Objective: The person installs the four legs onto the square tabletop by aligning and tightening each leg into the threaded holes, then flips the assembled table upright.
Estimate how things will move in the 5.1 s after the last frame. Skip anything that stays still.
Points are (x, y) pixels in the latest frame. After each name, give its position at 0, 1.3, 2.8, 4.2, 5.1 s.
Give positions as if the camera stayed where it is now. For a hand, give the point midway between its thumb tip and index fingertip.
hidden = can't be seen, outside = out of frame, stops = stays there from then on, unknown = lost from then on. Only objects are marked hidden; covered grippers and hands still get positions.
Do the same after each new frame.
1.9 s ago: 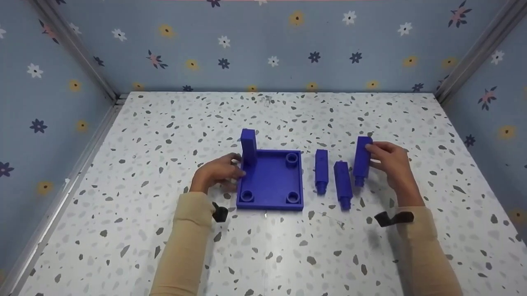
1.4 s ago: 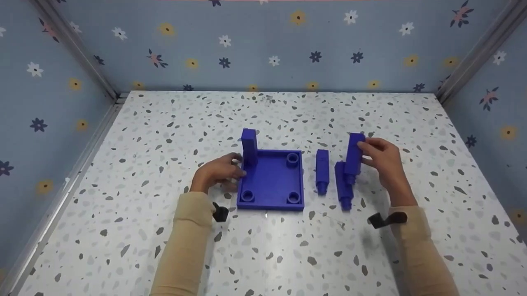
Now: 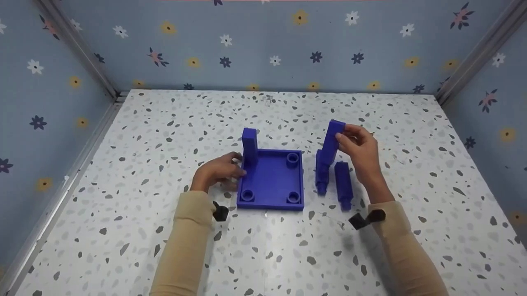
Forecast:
blue square table leg: (331, 144) (305, 139) (295, 146) stops
right hand: (334, 128) (307, 126) (296, 136) (293, 125) (291, 131)

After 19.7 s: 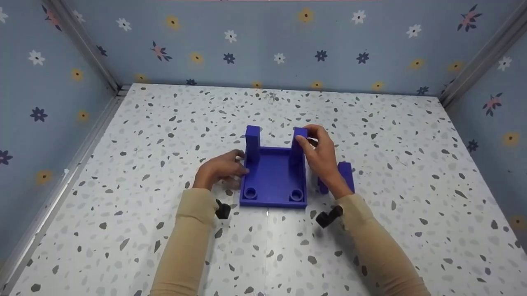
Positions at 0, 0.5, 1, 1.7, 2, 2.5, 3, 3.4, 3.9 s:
right hand: (294, 129) (295, 129) (297, 129) (324, 129) (333, 134) (340, 143) (343, 151) (340, 158) (336, 163)

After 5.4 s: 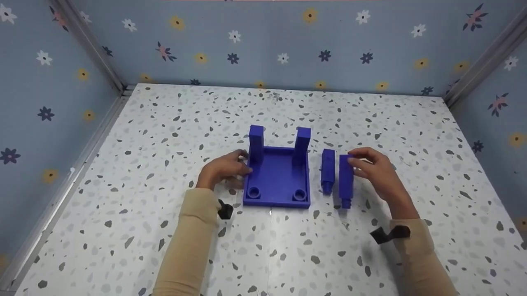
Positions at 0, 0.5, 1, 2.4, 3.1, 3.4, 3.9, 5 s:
blue square table leg: (346, 180) (340, 176) (328, 168) (283, 166) (261, 172) (255, 174) (251, 178) (251, 181)
right hand: (343, 152) (339, 148) (328, 142) (281, 147) (259, 155) (253, 158) (248, 164) (246, 165)

